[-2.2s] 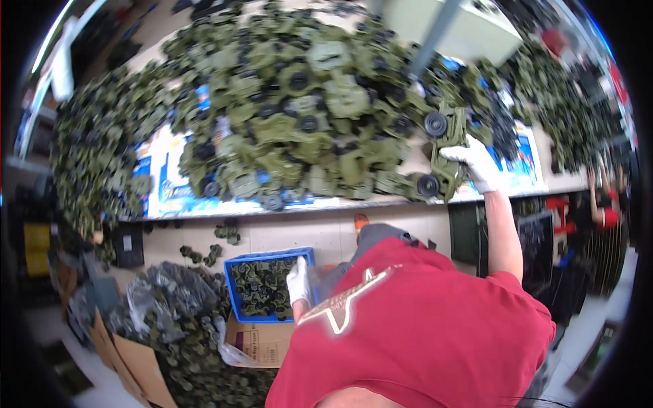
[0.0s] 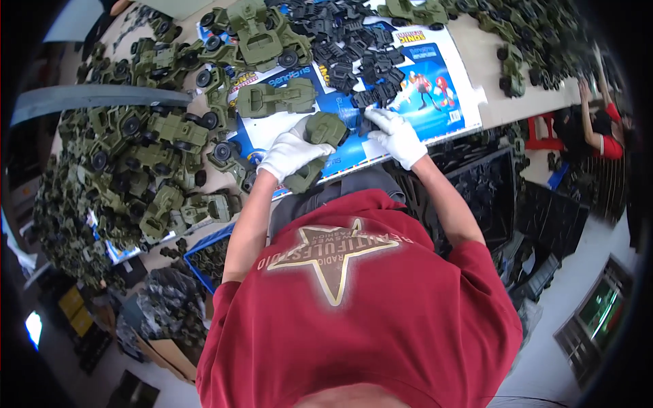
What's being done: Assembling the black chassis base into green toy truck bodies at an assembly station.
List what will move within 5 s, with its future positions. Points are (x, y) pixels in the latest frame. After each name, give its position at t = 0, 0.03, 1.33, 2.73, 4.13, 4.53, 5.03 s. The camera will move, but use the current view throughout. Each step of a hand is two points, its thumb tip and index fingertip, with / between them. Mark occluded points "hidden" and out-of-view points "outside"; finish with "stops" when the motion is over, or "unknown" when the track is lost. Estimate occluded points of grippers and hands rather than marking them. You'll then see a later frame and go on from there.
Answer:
green toy truck: (314, 151) (314, 152) (339, 161) (491, 47) stops
green toy truck: (276, 98) (276, 98) (276, 98) (300, 128) (331, 158) (334, 165) (321, 143)
black plastic chassis part: (365, 122) (365, 117) (322, 107) hidden hidden hidden hidden
black plastic chassis part: hidden hidden hidden (413, 76) (342, 90) (348, 97) (319, 101)
left hand: (334, 151)/(321, 123) (332, 151)/(321, 123) (350, 142)/(298, 98) (313, 118)/(278, 92) (352, 145)/(342, 113) (357, 153)/(343, 118) (342, 128)/(315, 97)
right hand: (373, 137)/(368, 113) (373, 132)/(368, 107) (340, 99)/(319, 107) (403, 74)/(409, 72) (373, 97)/(341, 86) (375, 109)/(347, 91) (341, 76)/(324, 77)

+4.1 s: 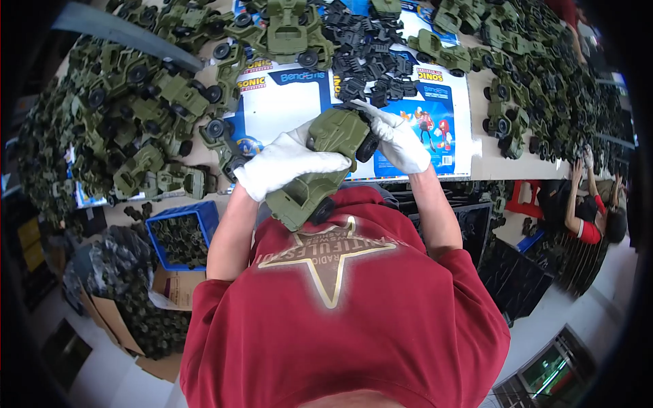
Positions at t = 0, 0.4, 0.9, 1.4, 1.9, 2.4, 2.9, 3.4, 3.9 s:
green toy truck: (321, 168) (321, 177) (315, 152) (301, 164) (296, 185) (455, 101) (480, 94) stops
green toy truck: (288, 26) (288, 26) (288, 26) (288, 26) (288, 26) (288, 26) (277, 25) (279, 141) (303, 144)
black plastic chassis part: (352, 107) (355, 115) (326, 110) (298, 107) hidden hidden hidden hidden hidden
black plastic chassis part: hidden hidden hidden hidden hidden hidden hidden (415, 96) (432, 121)
left hand: (346, 162)/(345, 129) (348, 171)/(344, 134) (341, 142)/(325, 105) (290, 118)/(293, 96) (283, 132)/(285, 117) (288, 52)/(255, 46) (291, 26)/(269, 12) (284, 128)/(282, 115) (317, 135)/(313, 105)
right hand: (379, 123)/(352, 103) (378, 135)/(355, 109) (356, 93)/(339, 89) (313, 112)/(304, 101) (292, 147)/(296, 119) (483, 99)/(486, 110) (414, 129)/(414, 123) (413, 103)/(418, 97) (437, 128)/(446, 119)

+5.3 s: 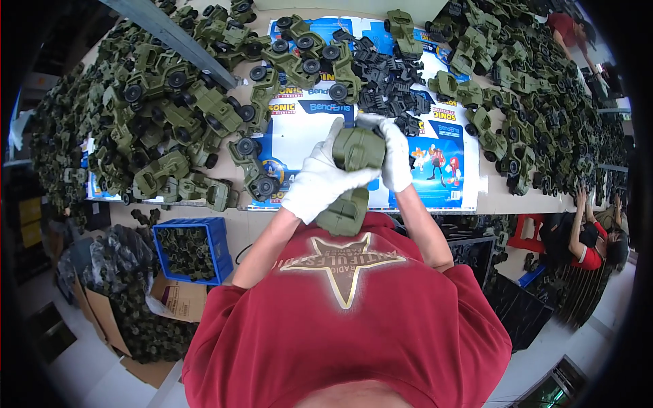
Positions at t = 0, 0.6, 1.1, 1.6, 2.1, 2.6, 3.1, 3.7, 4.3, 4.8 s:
green toy truck: (352, 178) (334, 183) (467, 138) (473, 151) stops
green toy truck: (344, 69) (344, 69) (344, 68) (330, 105) (317, 148) (318, 145) (346, 184) (341, 190) stops
black plastic chassis part: (365, 124) (350, 133) hidden hidden hidden hidden hidden hidden hidden hidden
black plastic chassis part: hidden (404, 160) (404, 160) (407, 158) (425, 155) (424, 169) (397, 134) (379, 143) (347, 128) (351, 128)
left hand: (369, 171)/(342, 124) (362, 169)/(344, 126) (356, 94)/(324, 82) (322, 113)/(319, 106) (287, 86)/(282, 93) (323, 130)/(300, 119) (361, 175)/(363, 139) (356, 179)/(358, 147) (355, 184)/(342, 118) (355, 174)/(346, 126)
right hand: (386, 119)/(360, 115) (355, 147)/(355, 126) (495, 136)/(497, 140) (399, 162)/(409, 154) (418, 161)/(424, 151) (415, 179)/(428, 159) (403, 142)/(386, 123) (392, 156)/(370, 133) (354, 151)/(357, 120) (344, 163)/(359, 127)

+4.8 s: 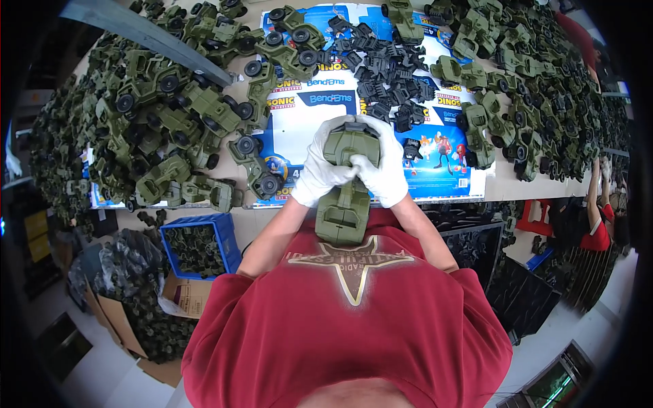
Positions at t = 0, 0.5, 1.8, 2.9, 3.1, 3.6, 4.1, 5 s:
green toy truck: (347, 184) (347, 188) (495, 97) (495, 97) (495, 97) (495, 97) (495, 97) hidden
green toy truck: (286, 56) (286, 56) (312, 92) (325, 143) (344, 169) (348, 187) (361, 168) (461, 113)
green toy truck: (258, 92) (258, 92) (258, 92) (258, 92) (258, 92) (258, 92) (258, 92) (277, 93)
black plastic chassis part: (412, 149) (412, 149) (418, 149) (424, 165) (413, 131) (376, 132) (372, 114) hidden
left hand: (361, 169)/(349, 119) (357, 162)/(352, 125) (311, 113)/(294, 106) (329, 130)/(314, 111) (347, 162)/(341, 124) (362, 177)/(361, 138) (374, 161)/(345, 112) (312, 106)/(283, 77)
right hand: (349, 158)/(363, 120) (351, 159)/(367, 126) (410, 148)/(416, 140) (418, 170)/(430, 152) (418, 144)/(412, 125) (394, 148)/(376, 124) (387, 112)/(365, 112) (484, 100)/(480, 99)

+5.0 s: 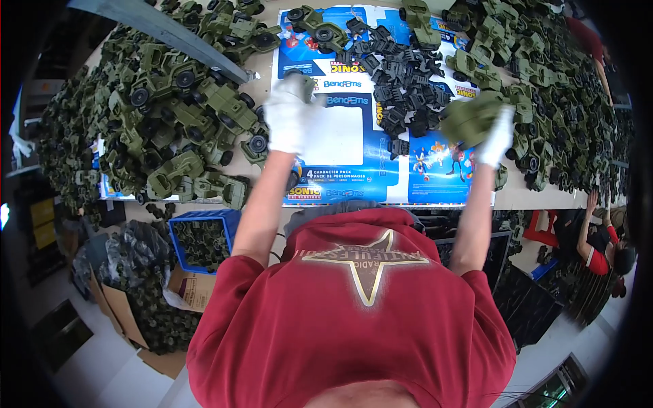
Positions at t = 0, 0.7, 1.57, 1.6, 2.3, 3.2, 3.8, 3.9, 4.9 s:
green toy truck: (474, 120) (522, 115) (522, 115) (522, 115) (522, 115) hidden hidden hidden hidden
green toy truck: (293, 94) (332, 140) (358, 185) (358, 185) (359, 180) (360, 184) (522, 100) (498, 79) (467, 72)
green toy truck: (261, 155) (261, 155) (261, 155) (261, 155) (261, 155) (261, 155) (284, 172) (297, 156) (321, 155)
black plastic chassis part: (398, 148) (401, 149) (393, 138) (393, 138) (368, 124) (369, 134) hidden hidden hidden
left hand: (326, 107)/(298, 78) (344, 134)/(335, 102) (371, 168)/(377, 153) (370, 168)/(376, 152) (371, 168)/(364, 115) (378, 160)/(367, 127) (298, 181)/(273, 159) (302, 168)/(289, 141) (333, 151)/(292, 126)
right hand: (498, 107)/(493, 106) (392, 155)/(403, 143) (410, 152)/(390, 133) (410, 154)/(390, 133) (366, 155)/(375, 115) (374, 150)/(377, 129) (439, 116)/(449, 112) (394, 123)/(411, 108) (384, 139)/(393, 115)

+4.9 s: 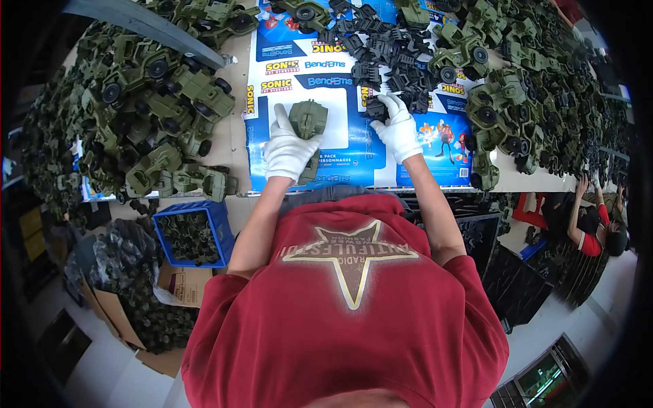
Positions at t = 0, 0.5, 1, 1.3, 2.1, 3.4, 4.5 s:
green toy truck: (306, 140) (309, 127) (306, 145) (304, 147) (294, 159) (337, 165) (371, 150)
black plastic chassis part: (374, 109) (343, 97) (343, 99) (355, 136) (343, 125) (338, 107) hidden
left hand: (318, 135)/(274, 110) (335, 124)/(300, 105) (325, 141)/(286, 103) (321, 142)/(297, 107) (308, 152)/(284, 117) (351, 147)/(317, 107) (340, 93)/(331, 76)
right hand: (372, 121)/(381, 96) (357, 117)/(375, 88) (341, 104)/(346, 96) (364, 148)/(362, 138) (336, 138)/(352, 114) (343, 113)/(338, 99) (375, 137)/(349, 135)

